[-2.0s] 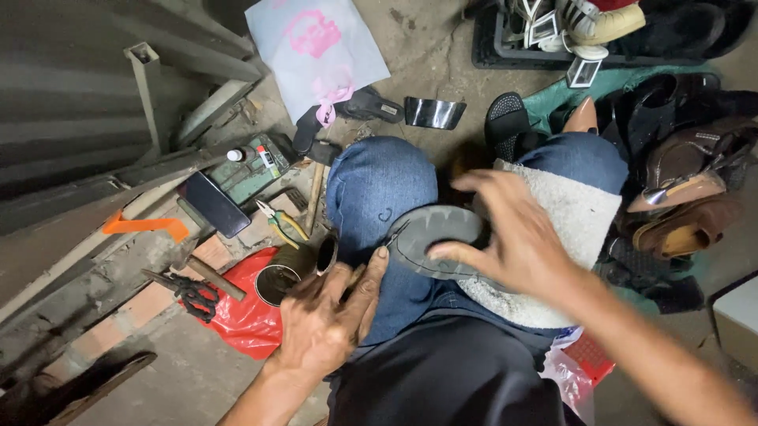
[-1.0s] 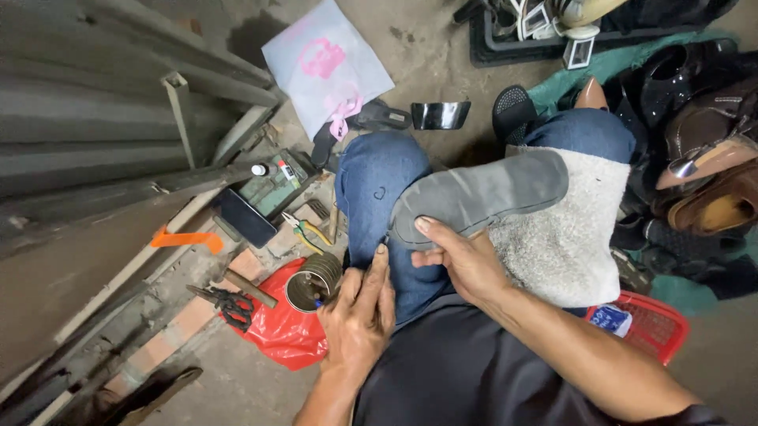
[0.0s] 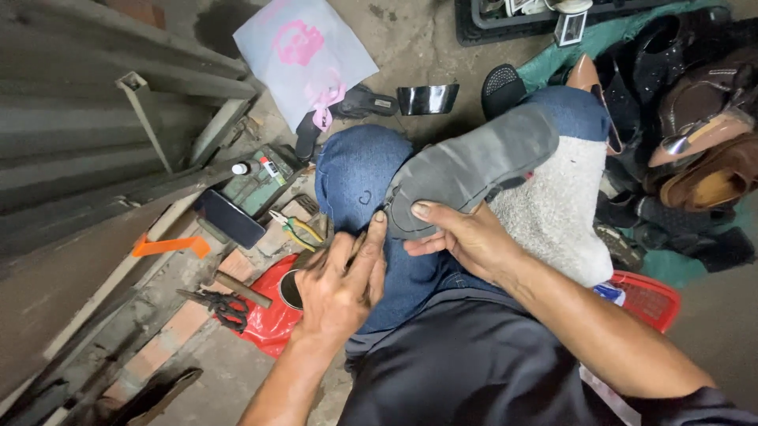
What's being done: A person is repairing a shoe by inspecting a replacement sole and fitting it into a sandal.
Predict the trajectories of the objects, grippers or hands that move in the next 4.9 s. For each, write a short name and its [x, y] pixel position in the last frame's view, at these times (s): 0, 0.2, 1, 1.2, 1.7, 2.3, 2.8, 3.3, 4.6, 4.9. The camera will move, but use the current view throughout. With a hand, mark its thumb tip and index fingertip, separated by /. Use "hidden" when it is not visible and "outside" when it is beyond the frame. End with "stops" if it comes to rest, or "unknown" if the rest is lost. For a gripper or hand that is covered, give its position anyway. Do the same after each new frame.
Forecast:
black and red sandal with grey sole: [473, 168] [461, 167] [453, 146] [458, 143] [458, 143] [454, 160] [459, 152] [466, 179] [454, 177] [448, 180]
thin metal grooving knife: [383, 212] [390, 244] [407, 213] [408, 202] [414, 178] [421, 212] [429, 177] [431, 203] [406, 222] [411, 219]
left hand: [370, 243]/[387, 219] [385, 279]/[393, 252] [405, 238]/[410, 218] [407, 231]/[413, 210] [415, 207]/[419, 184] [421, 243]/[426, 220] [431, 207]/[433, 185] [436, 242]/[435, 210] [401, 249]/[409, 228] [413, 252]/[412, 223]
right hand: [420, 212]/[411, 198] [425, 226]/[411, 209] [422, 176]/[415, 179] [426, 174]/[417, 174] [425, 177]/[416, 172] [440, 195]/[442, 189] [435, 188]/[439, 184] [442, 219]/[443, 205] [456, 165]/[462, 137] [456, 153]/[453, 141]

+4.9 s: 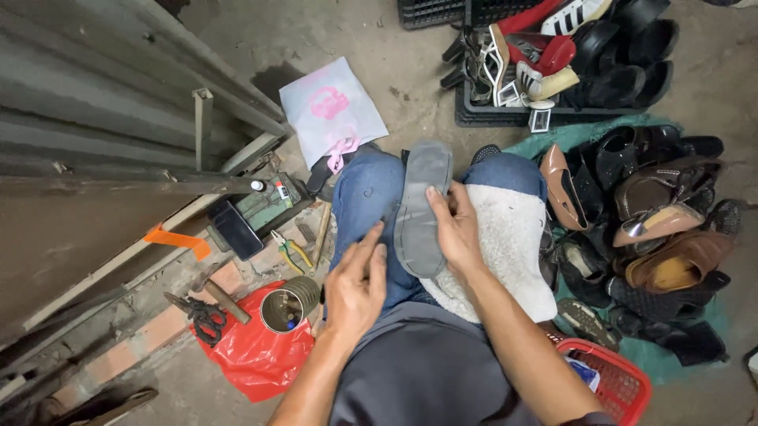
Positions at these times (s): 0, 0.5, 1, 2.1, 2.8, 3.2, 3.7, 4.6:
black and red sandal with grey sole: [423, 208] [428, 206] [430, 208] [446, 214] [443, 206] [441, 203] [439, 204] [436, 206]
thin metal grooving knife: [384, 222] [396, 199] [400, 212] [205, 278] [205, 273] [208, 276] [285, 232] [382, 218]
left hand: [381, 251]/[383, 227] [404, 205]/[401, 208] [409, 216]/[402, 220] [251, 234]/[221, 245] [246, 225]/[216, 232] [251, 231]/[213, 239] [311, 240]/[306, 232] [378, 242]/[378, 218]
right hand: [429, 185]/[431, 180] [431, 192]/[438, 182] [433, 190]/[446, 175] [452, 206]/[457, 193] [448, 203]/[452, 196] [445, 199]/[448, 192] [440, 197]/[445, 188] [431, 183]/[456, 179]

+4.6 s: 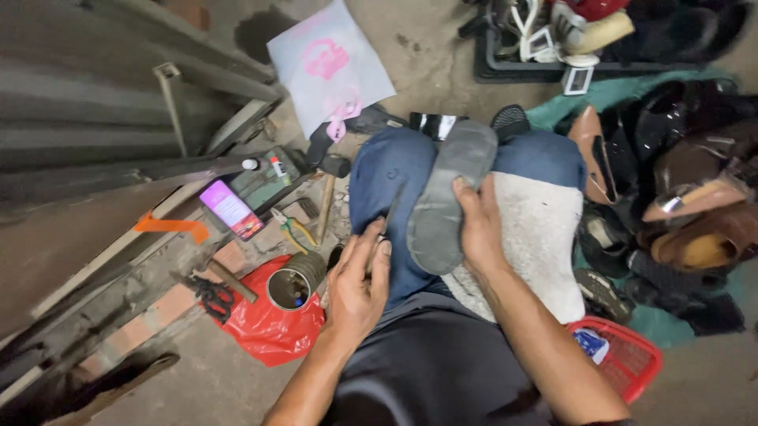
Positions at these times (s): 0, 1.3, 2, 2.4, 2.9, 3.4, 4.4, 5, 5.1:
black and red sandal with grey sole: [450, 196] [450, 194] [448, 194] [450, 194] [446, 196] [444, 192] [438, 251] [442, 245] [441, 244]
thin metal grooving knife: [388, 217] [416, 210] [422, 192] [424, 189] [431, 168] [431, 156] [409, 222] [411, 208] [410, 208]
left hand: [384, 245]/[384, 217] [408, 241]/[422, 217] [415, 219]/[427, 197] [418, 218]/[428, 192] [428, 197]/[437, 174] [429, 183]/[436, 164] [409, 255]/[416, 227] [408, 237]/[419, 219] [406, 239]/[417, 217]
right hand: [446, 173]/[474, 160] [462, 174]/[464, 157] [461, 172]/[471, 161] [452, 167]/[470, 159] [454, 174]/[460, 162] [447, 170]/[459, 154] [430, 234]/[462, 193] [430, 234]/[445, 187] [432, 235]/[447, 185]

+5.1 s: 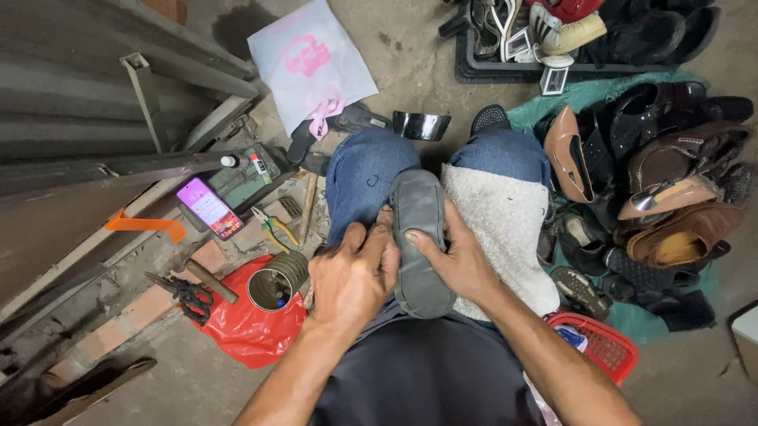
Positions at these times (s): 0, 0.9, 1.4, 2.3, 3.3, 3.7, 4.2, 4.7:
black and red sandal with grey sole: [420, 243] [415, 258] [421, 255] [426, 248] [432, 241] [423, 240] [438, 241] [435, 214]
thin metal grooving knife: [387, 206] [355, 234] [351, 228] [349, 218] [348, 229] [351, 240] [352, 246] [344, 239]
left hand: [383, 236]/[394, 215] [351, 263]/[356, 237] [344, 257]/[350, 232] [338, 244]/[349, 220] [345, 259]/[348, 232] [350, 273]/[352, 241] [351, 275]/[352, 249] [345, 267]/[345, 244]
right hand: [411, 234]/[426, 184] [400, 250]/[397, 217] [404, 251]/[395, 217] [407, 247]/[392, 227] [406, 248]/[410, 237] [407, 250]/[415, 192] [402, 231]/[381, 248] [393, 228]/[391, 223]

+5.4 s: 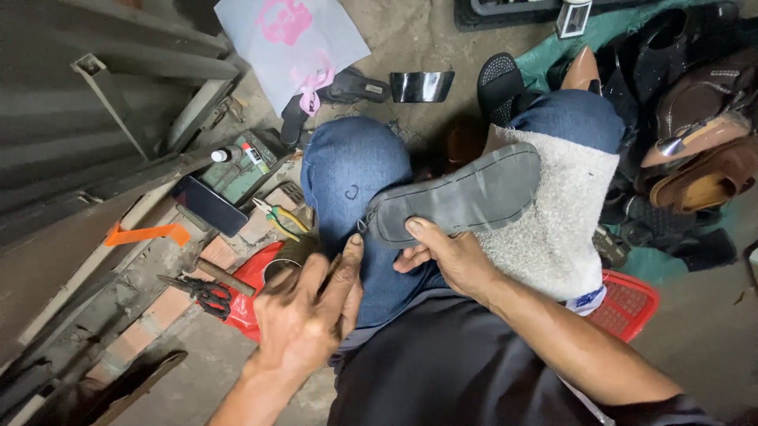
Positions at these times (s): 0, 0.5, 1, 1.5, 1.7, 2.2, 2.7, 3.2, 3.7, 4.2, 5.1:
black and red sandal with grey sole: [457, 198] [452, 203] [445, 192] [489, 170] [506, 162] [529, 148] [515, 177] [524, 196] [592, 108] stops
thin metal grooving knife: [358, 234] [348, 235] [336, 254] [362, 226] [387, 212] [440, 215] [396, 178] [408, 211] [253, 285] hidden hidden
left hand: [350, 263]/[359, 242] [328, 260]/[349, 238] [318, 282]/[336, 258] [382, 249]/[365, 216] [415, 238]/[399, 208] [449, 222]/[449, 193] [415, 198]/[394, 160] [445, 207]/[425, 163] [258, 278]/[257, 269] [291, 280]/[288, 284] [286, 264]/[287, 262]
right hand: [406, 225]/[399, 243] [405, 234]/[394, 254] [401, 238]/[392, 249] [434, 246]/[433, 255] [455, 238]/[446, 243] [523, 186]/[549, 212] [503, 218]/[539, 133] [620, 184]/[568, 156] [654, 163]/[636, 143] [660, 165]/[636, 149] [659, 170]/[634, 148]

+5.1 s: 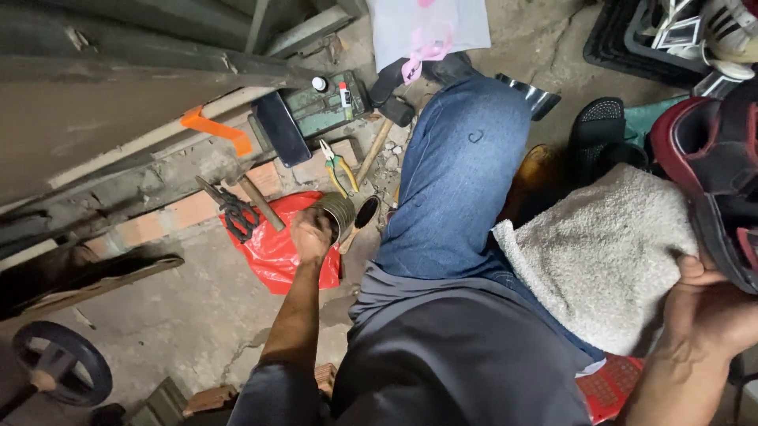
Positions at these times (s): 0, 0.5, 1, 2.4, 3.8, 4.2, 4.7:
black and red sandal with grey sole: [715, 183] [720, 191] [724, 193] [723, 185] [730, 190] [729, 186] [718, 182]
left hand: [321, 215]/[321, 213] [291, 126]/[250, 115] [292, 120]/[245, 111] [312, 227]/[296, 214] [328, 239]/[328, 245] [317, 232]/[312, 224] [315, 240]/[317, 231]
right hand: outside/[741, 236] outside/[740, 246] outside/[735, 244] outside/[744, 224] outside outside/[753, 228] outside

